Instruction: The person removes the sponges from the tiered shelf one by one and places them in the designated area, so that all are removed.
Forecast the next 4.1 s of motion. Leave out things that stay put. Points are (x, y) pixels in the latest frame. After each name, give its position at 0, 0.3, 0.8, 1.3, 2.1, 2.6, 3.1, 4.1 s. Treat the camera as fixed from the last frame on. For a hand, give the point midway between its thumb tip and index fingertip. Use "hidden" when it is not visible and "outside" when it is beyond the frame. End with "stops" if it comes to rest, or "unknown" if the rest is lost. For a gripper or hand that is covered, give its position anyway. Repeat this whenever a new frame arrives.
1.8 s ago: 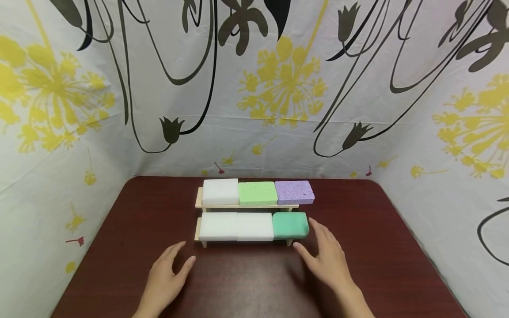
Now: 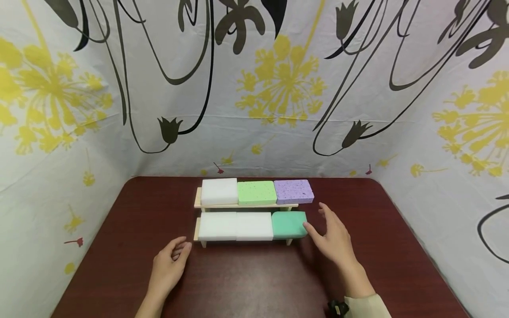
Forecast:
right hand: (317, 214) (317, 211) (315, 207) (315, 205) (313, 200) (312, 197) (310, 193) (303, 189)

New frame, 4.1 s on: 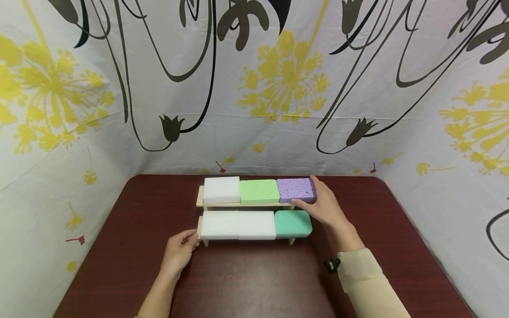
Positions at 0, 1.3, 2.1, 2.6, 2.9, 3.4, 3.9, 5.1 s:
purple sponge: (297, 190) (301, 189) (310, 190) (316, 191) (318, 192) (322, 195) (324, 197) (320, 206)
right hand: (307, 188) (308, 191) (319, 190) (324, 191) (328, 193) (331, 195) (333, 197) (329, 205)

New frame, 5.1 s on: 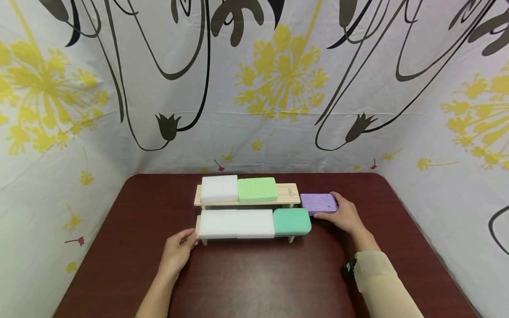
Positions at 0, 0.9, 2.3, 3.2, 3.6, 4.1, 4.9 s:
right hand: (329, 203) (327, 205) (324, 187) (312, 185) (307, 186) (298, 187) (289, 186)

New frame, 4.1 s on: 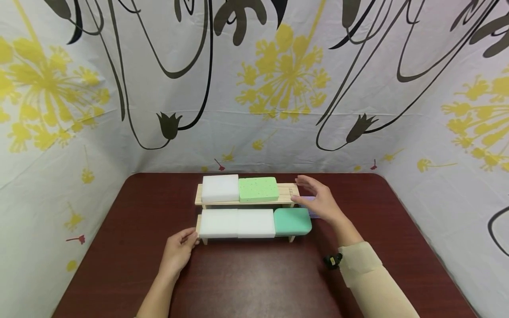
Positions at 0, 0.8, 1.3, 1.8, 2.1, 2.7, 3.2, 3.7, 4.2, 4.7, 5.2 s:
light green sponge: (258, 188) (258, 188) (258, 188) (258, 188) (258, 188) (258, 188) (258, 189) (261, 188) (267, 187) (273, 188) (278, 188)
right hand: (299, 187) (290, 186) (285, 186) (279, 187) (277, 187) (271, 189) (270, 188) (272, 187) (278, 187) (284, 188) (289, 189)

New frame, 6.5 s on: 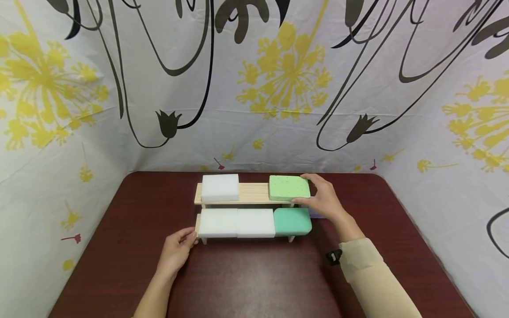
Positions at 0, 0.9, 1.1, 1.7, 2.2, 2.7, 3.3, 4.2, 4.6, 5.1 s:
light green sponge: (289, 187) (300, 188) (302, 188) (309, 188) (316, 188) (321, 190) (328, 193) (339, 200) (344, 201) (349, 202)
right hand: (301, 189) (312, 190) (314, 190) (320, 190) (327, 190) (333, 191) (340, 194) (351, 200) (355, 201) (361, 201)

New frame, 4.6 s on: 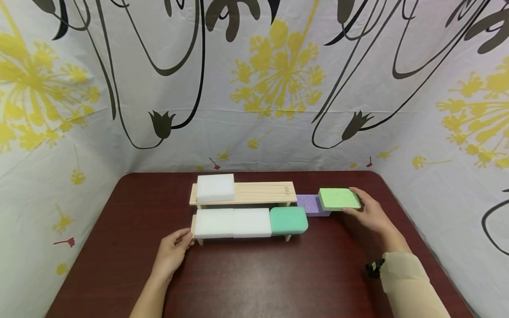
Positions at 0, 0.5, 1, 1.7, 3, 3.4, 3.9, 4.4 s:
light green sponge: (340, 199) (345, 200) (350, 201) (349, 203) stops
right hand: (351, 198) (357, 199) (361, 200) (359, 203) (365, 193) (359, 190) (352, 188) (339, 186)

